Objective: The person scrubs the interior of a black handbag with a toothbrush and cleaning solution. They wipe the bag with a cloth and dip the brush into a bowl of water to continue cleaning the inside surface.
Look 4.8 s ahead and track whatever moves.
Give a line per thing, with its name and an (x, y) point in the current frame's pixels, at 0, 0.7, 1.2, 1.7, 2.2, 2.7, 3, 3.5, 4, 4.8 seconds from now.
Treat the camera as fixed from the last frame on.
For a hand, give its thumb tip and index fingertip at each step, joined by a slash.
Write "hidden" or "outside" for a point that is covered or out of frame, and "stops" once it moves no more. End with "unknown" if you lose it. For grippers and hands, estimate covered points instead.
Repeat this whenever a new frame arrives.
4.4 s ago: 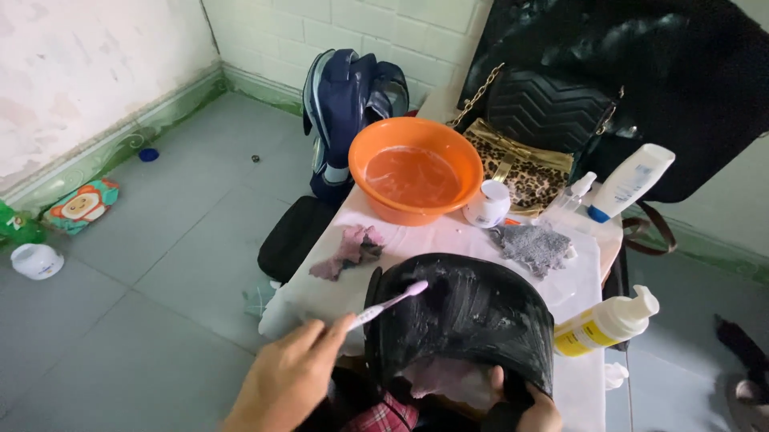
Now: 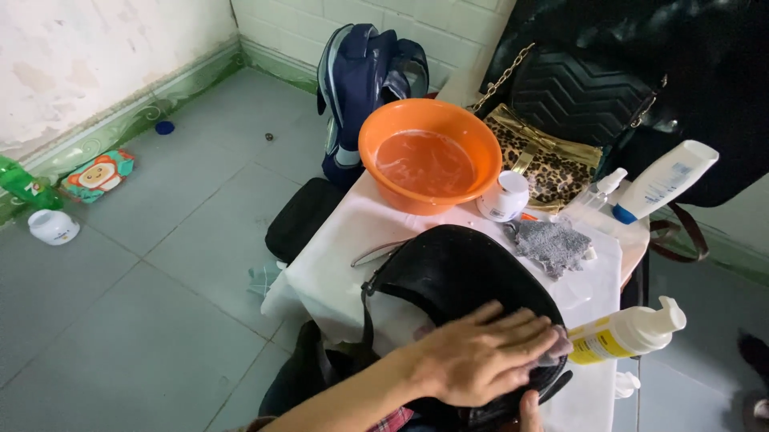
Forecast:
black leather handbag: hidden hidden hidden (492, 313) (469, 277) (498, 301) (459, 269) (489, 306) (487, 292) (483, 294)
pink and white toothbrush: (379, 252) (379, 252) (379, 252) (379, 252) (379, 252) (379, 252) (379, 252) hidden hidden (395, 232)
pink and grey wiping cloth: (553, 347) (550, 395) (550, 305) (445, 245) (551, 357) (474, 284) (553, 336) (439, 283) (357, 238) hidden
left hand: (528, 379)/(555, 333) (532, 431)/(551, 395) (543, 333)/(569, 297) (428, 262)/(440, 236) (545, 382)/(558, 333) (497, 319)/(480, 271) (552, 362)/(544, 318) (424, 298)/(436, 266) (350, 223)/(361, 208) (381, 231)/(373, 242)

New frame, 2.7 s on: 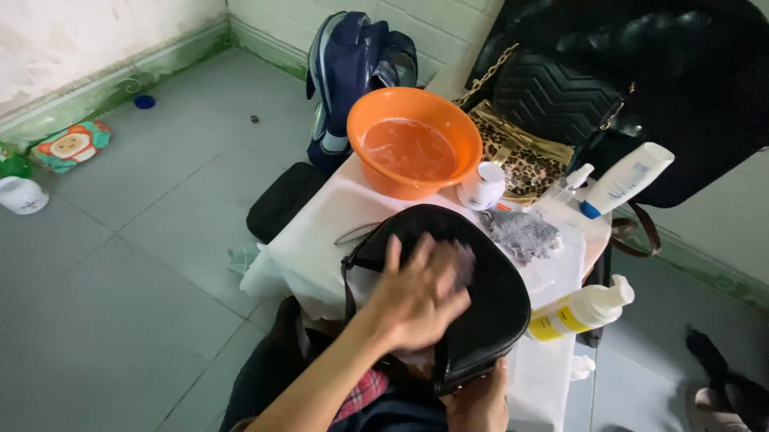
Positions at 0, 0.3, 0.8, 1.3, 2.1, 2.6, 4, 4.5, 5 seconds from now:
black leather handbag: (475, 288) (439, 257) (466, 293) (466, 277) (461, 280) (468, 287) (459, 283) stops
pink and white toothbrush: (358, 232) (358, 232) hidden hidden (381, 217) (408, 217) (445, 353) (413, 323) (406, 297)
pink and grey wiping cloth: (454, 264) (523, 312) (421, 261) (346, 218) hidden hidden (333, 235) stops
left hand: (474, 296)/(460, 254) (521, 336)/(516, 299) (407, 277)/(420, 248) (339, 204)/(349, 191) (368, 215)/(359, 225) (380, 223)/(372, 221) (402, 355)/(410, 357) (382, 360)/(399, 315) (387, 349)/(410, 311)
right hand: (502, 362)/(478, 341) (501, 364)/(478, 343) (496, 353)/(477, 344) (467, 345)/(505, 335) (453, 368)/(508, 341) (453, 366)/(515, 338) (450, 373)/(490, 336) (456, 379)/(494, 340) (458, 386)/(495, 341)

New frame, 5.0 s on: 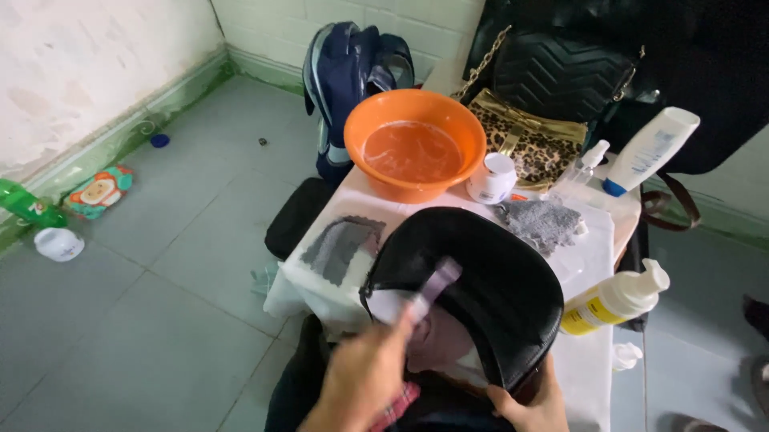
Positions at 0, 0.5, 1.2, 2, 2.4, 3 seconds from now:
pink and white toothbrush: (423, 300) (477, 342) (368, 276) (406, 286) (482, 364) (483, 336)
left hand: (409, 356)/(428, 315) (427, 376)/(453, 334) (351, 326)/(364, 295) (380, 324)/(392, 294) (427, 389)/(455, 354) (441, 389)/(468, 346)

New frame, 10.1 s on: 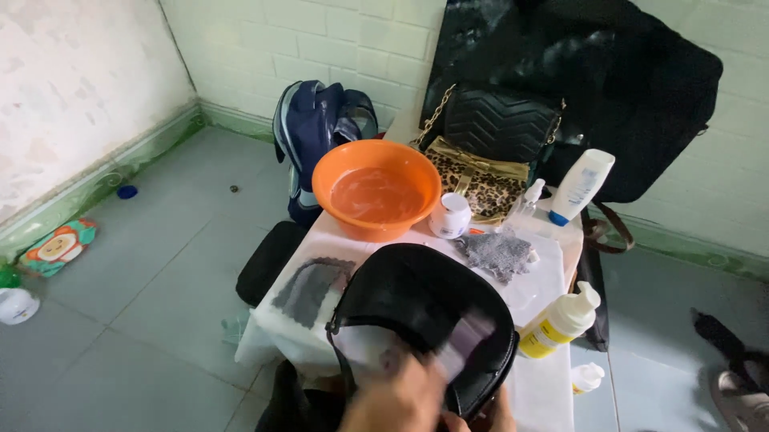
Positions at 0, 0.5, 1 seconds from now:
pink and white toothbrush: (454, 354) (362, 330) (392, 347)
left hand: (420, 387)/(434, 354) (338, 377)/(347, 339) (367, 388)/(382, 348)

